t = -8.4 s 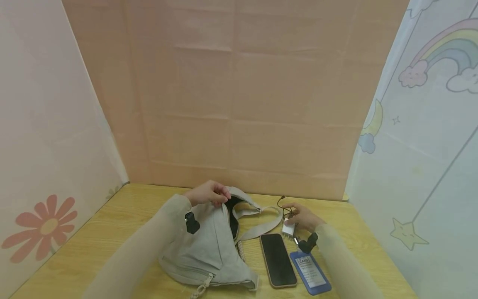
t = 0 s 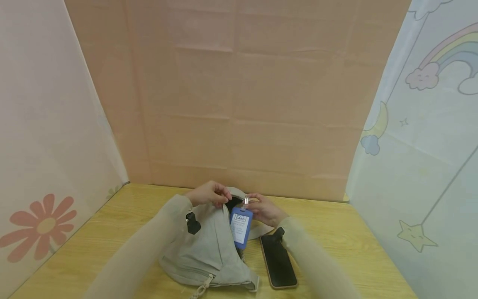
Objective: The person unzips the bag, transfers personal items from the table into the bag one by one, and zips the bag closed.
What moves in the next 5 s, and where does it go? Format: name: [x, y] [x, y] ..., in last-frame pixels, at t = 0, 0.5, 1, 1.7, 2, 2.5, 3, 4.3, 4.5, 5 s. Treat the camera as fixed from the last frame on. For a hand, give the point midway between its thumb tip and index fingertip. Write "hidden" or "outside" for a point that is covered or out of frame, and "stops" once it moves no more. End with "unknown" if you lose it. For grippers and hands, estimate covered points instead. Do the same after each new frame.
blue ID card holder: [240, 228] [234, 226] [229, 225] hidden hidden hidden hidden hidden hidden hidden
right hand: [249, 204] [240, 207] [230, 210] [228, 209] [229, 209] [231, 209] [241, 204] [284, 237] [283, 241] [282, 251]

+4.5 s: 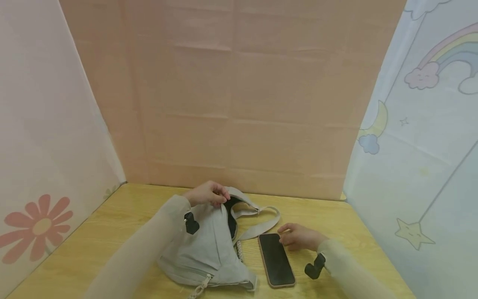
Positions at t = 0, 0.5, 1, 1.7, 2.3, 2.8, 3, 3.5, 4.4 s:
black smartphone: [276, 260] [276, 260] [279, 263] [277, 256] [266, 238] [249, 225] [242, 221] [234, 218] hidden
right hand: [283, 241] [282, 250] [285, 251] [280, 247] [271, 225] [257, 214] [251, 211] [239, 209] [229, 215]

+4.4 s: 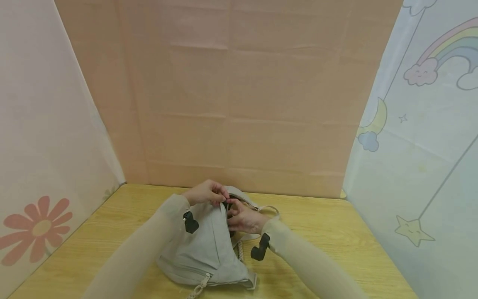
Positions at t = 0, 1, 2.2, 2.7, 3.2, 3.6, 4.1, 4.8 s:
left hand: [229, 201] [230, 201] [229, 201] [229, 201] [229, 202] [229, 202] [231, 203] [235, 234]
right hand: [228, 214] [233, 213] [246, 252] [243, 264] stops

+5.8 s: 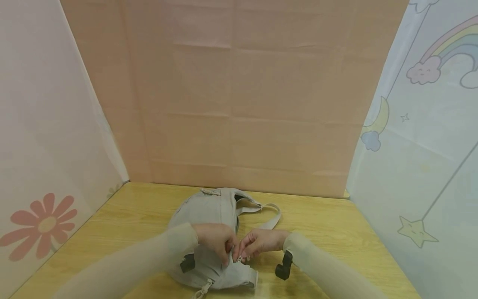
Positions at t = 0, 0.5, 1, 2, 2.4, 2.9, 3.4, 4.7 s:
left hand: [233, 267] [234, 265] [232, 265] [233, 269] [233, 269] [235, 273] [237, 266] [239, 243]

